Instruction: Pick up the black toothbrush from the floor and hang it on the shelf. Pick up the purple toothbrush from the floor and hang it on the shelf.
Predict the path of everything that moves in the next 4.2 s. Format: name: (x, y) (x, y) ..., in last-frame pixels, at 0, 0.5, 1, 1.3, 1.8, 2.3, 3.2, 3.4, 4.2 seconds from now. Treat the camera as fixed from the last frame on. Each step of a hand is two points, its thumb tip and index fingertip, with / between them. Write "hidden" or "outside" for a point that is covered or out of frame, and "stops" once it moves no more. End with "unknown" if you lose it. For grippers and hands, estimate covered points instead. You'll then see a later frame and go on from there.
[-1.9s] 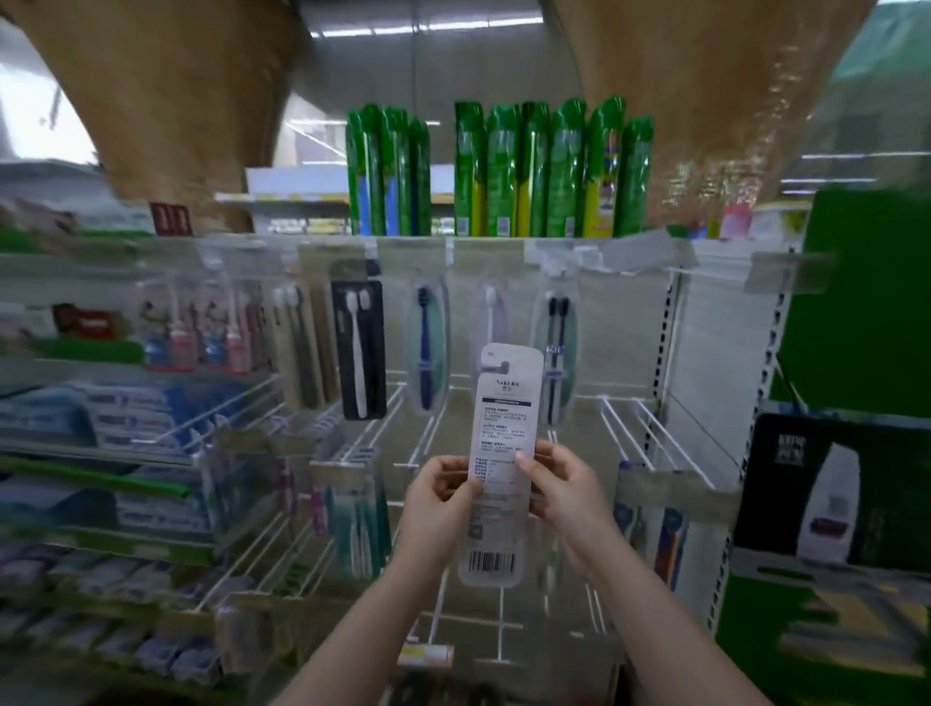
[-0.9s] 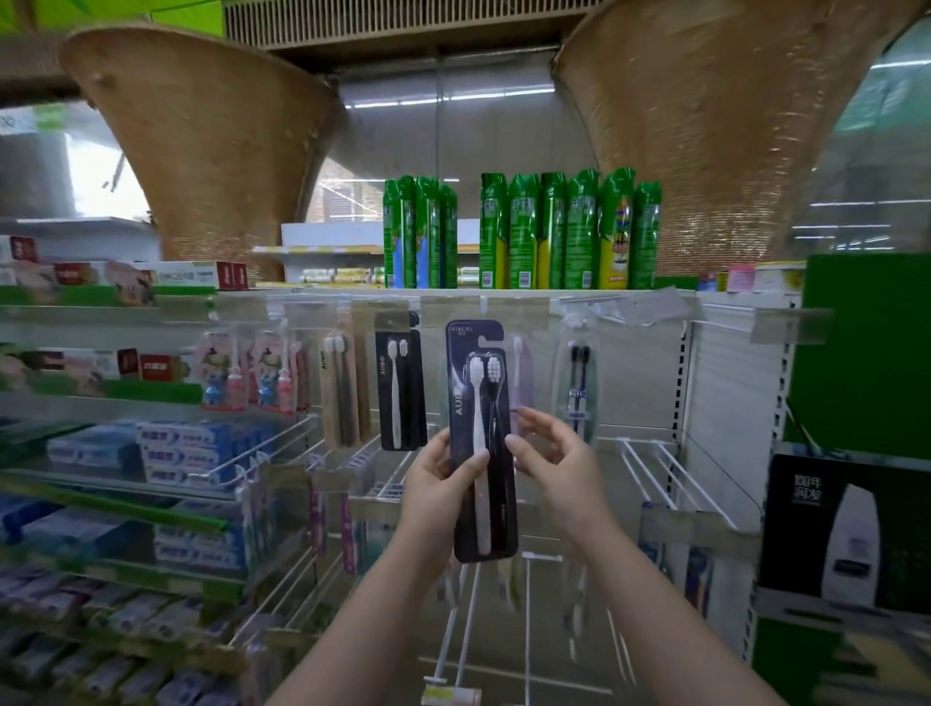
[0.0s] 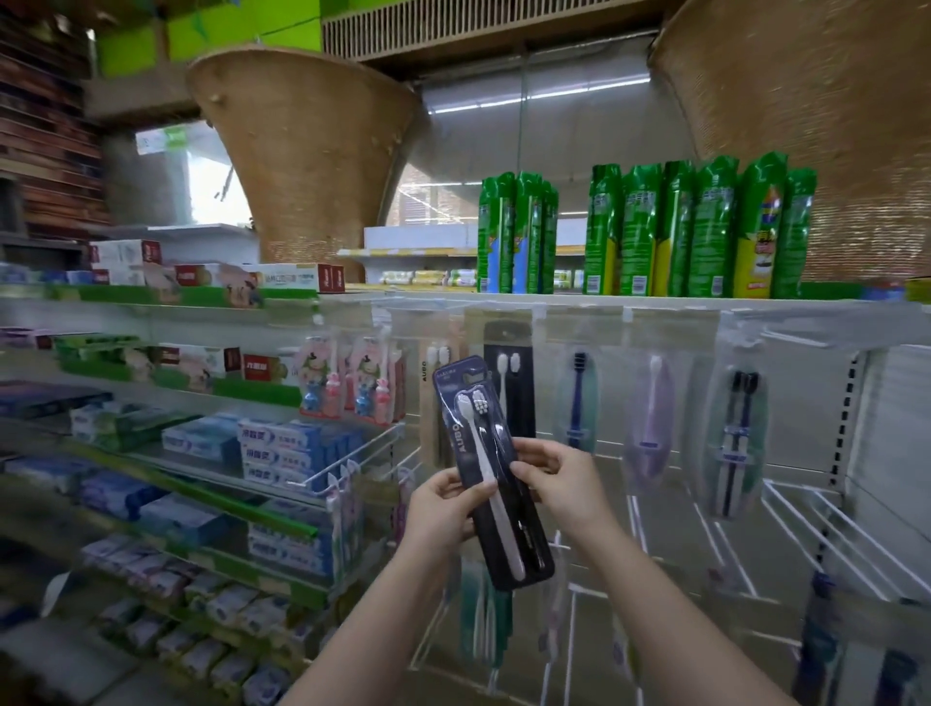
black twin toothbrush pack: (493, 473) (491, 409) (485, 393) (486, 395) (486, 404) (505, 411) (508, 392) (508, 392) hidden
left hand: (496, 487)/(489, 478) (487, 418)/(482, 408) (481, 402)/(478, 383) (483, 404)/(479, 383) (483, 410)/(482, 385) (503, 426)/(498, 408) (515, 431)/(510, 415) (587, 478)/(588, 477) outside
right hand: (512, 468)/(504, 442) (506, 409)/(505, 389) (501, 398)/(501, 384) (505, 395)/(504, 385) (489, 349)/(507, 341) (491, 365)/(514, 349) (548, 435)/(547, 414) (595, 490)/(590, 475) outside

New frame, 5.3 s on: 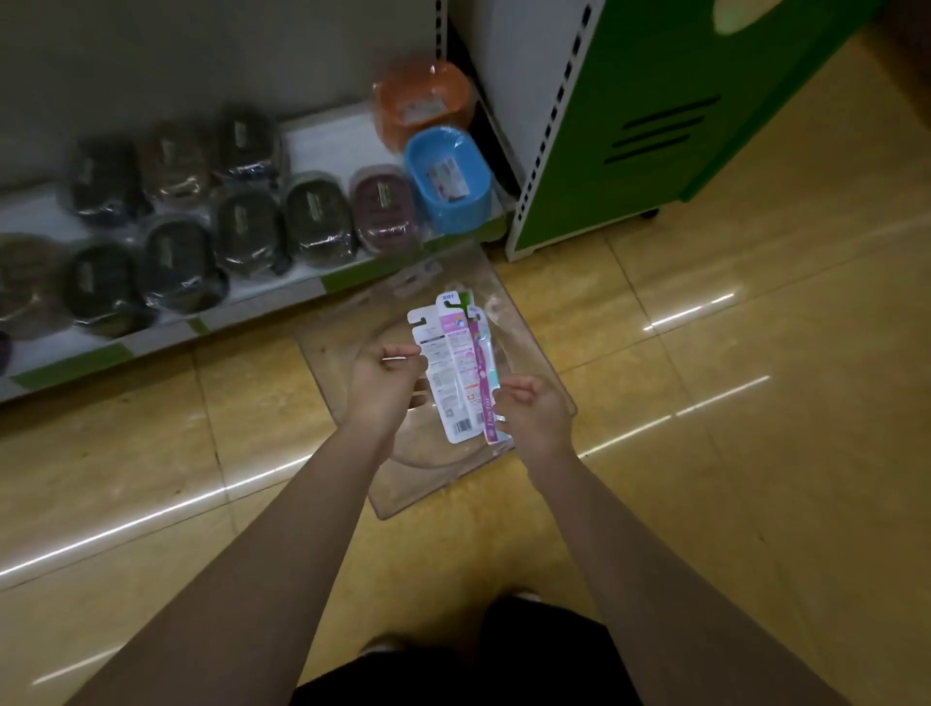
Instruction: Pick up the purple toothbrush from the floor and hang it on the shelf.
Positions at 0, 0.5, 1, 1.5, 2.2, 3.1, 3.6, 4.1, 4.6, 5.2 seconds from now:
black twin toothbrush pack: (444, 374) (444, 374) (448, 382) (417, 341) (407, 158) hidden hidden hidden hidden hidden
left hand: (424, 356)/(419, 351) (433, 379)/(437, 379) (443, 383)/(436, 375) (405, 347)/(409, 337) (370, 195)/(363, 174) unknown
right hand: (495, 396)/(497, 386) (452, 371)/(452, 355) (440, 374)/(443, 357) (429, 339)/(440, 322) (433, 197)/(427, 183) unknown

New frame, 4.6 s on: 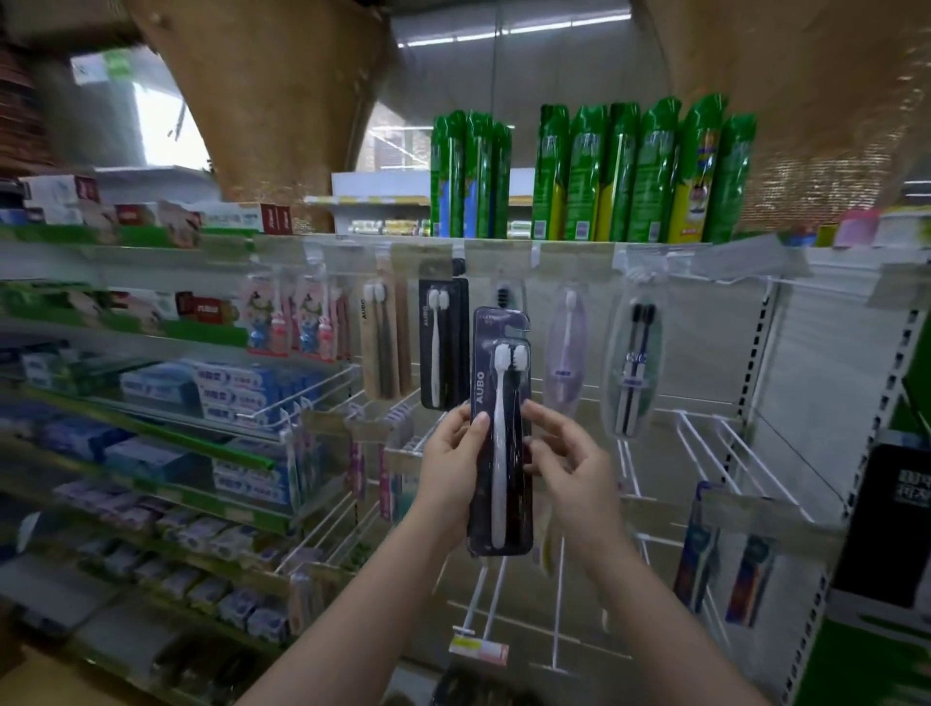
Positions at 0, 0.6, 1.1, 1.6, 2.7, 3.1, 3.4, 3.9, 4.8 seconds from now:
black twin toothbrush pack: (500, 432) (484, 426) (422, 404) (434, 349) (442, 344) (442, 344) (442, 344) hidden hidden
left hand: (487, 416)/(500, 412) (467, 417)/(475, 411) (397, 390)/(401, 387) (410, 335)/(410, 330) (424, 350)/(424, 349) (599, 436)/(631, 456) (695, 585)/(736, 610) outside outside
right hand: (529, 439)/(520, 402) (509, 432)/(505, 414) (431, 394)/(429, 382) (437, 344)/(437, 333) (486, 363)/(475, 368) (592, 446)/(578, 453) (716, 594)/(700, 564) outside outside

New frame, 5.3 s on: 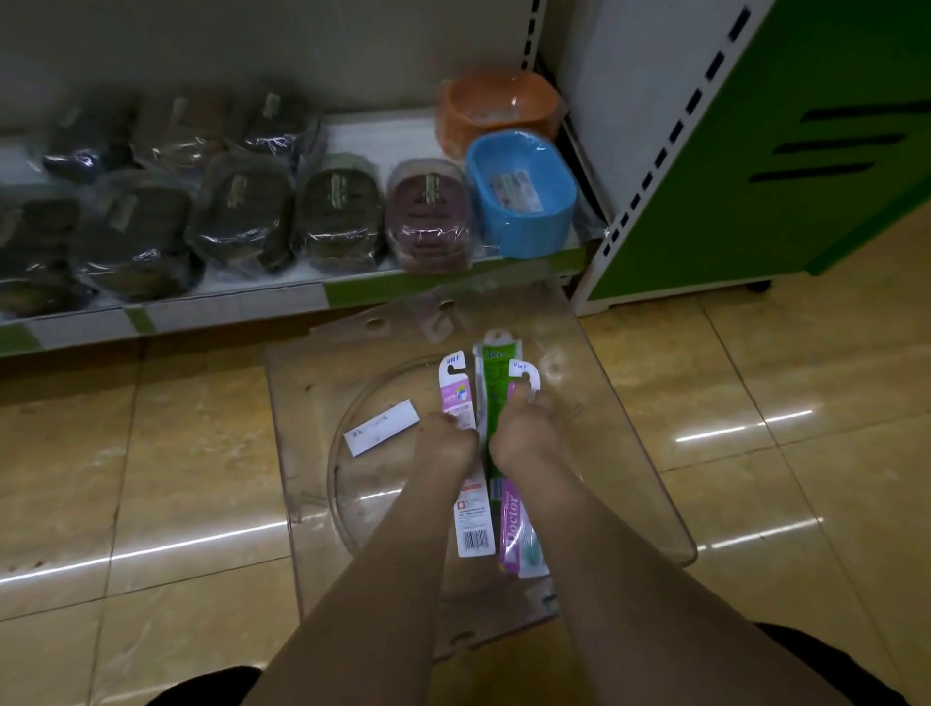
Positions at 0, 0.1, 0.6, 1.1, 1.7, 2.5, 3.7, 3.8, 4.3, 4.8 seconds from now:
purple Doctor toothbrush pack: (465, 454) (468, 453) (448, 442) (439, 343) hidden hidden hidden hidden hidden hidden
left hand: (479, 430)/(465, 424) (485, 439)/(458, 424) (459, 432)/(448, 429) (447, 352)/(447, 350) (492, 153)/(501, 99) unknown
right hand: (506, 426)/(523, 380) (502, 426)/(514, 394) (479, 414)/(487, 403) (444, 343)/(446, 334) (526, 95)/(502, 28) unknown

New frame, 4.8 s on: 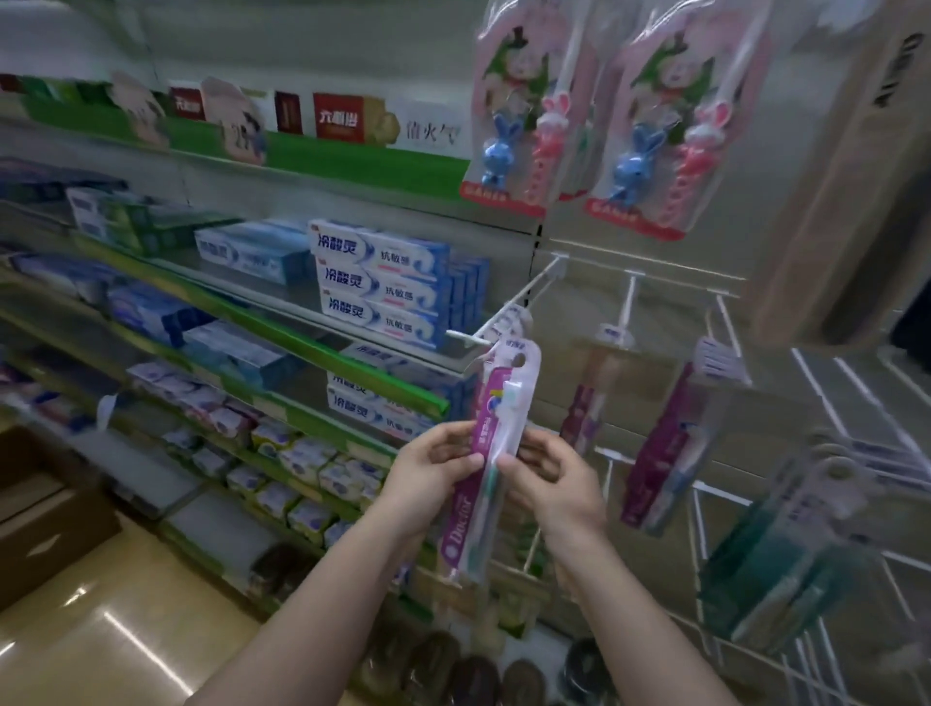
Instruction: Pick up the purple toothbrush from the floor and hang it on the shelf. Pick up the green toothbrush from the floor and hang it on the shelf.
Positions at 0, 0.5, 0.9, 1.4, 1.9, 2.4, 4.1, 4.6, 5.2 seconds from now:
purple Doctor toothbrush pack: (489, 459) (472, 442) (475, 440) (478, 420) stops
left hand: (483, 458)/(486, 428) (465, 442)/(467, 416) (468, 443)/(468, 418) (487, 437)/(489, 429) (812, 648)/(834, 648) outside outside outside outside
right hand: (497, 456)/(504, 430) (477, 437)/(481, 416) (479, 436)/(487, 423) (554, 469)/(559, 461) (860, 690)/(854, 675) outside outside outside outside

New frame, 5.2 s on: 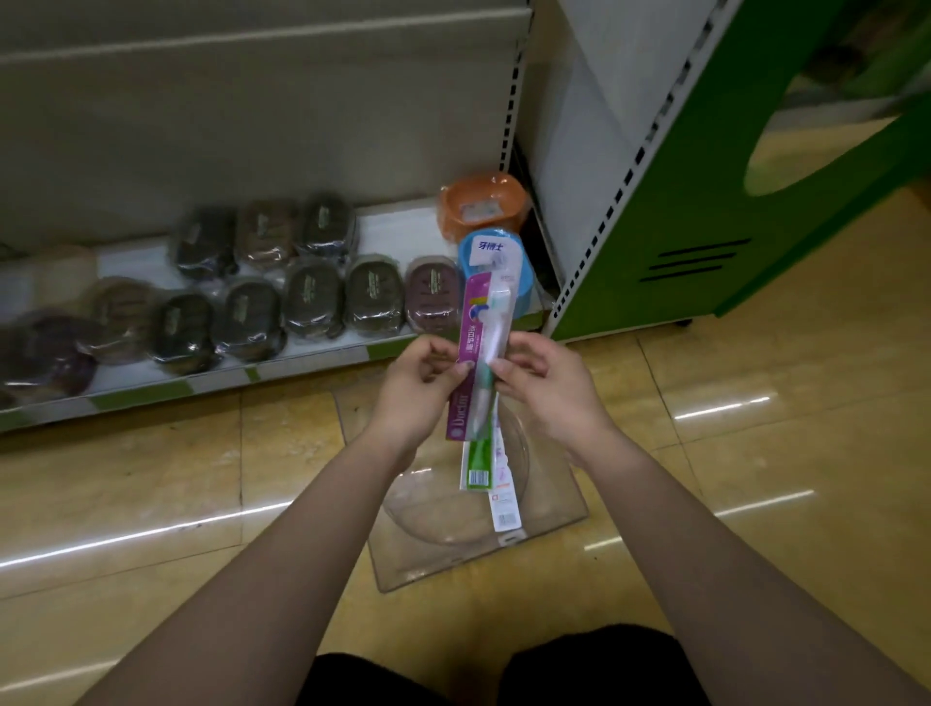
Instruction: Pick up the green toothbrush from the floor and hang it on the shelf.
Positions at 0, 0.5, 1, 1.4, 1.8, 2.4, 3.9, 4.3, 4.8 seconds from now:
left hand: (465, 366)/(464, 359) outside unknown

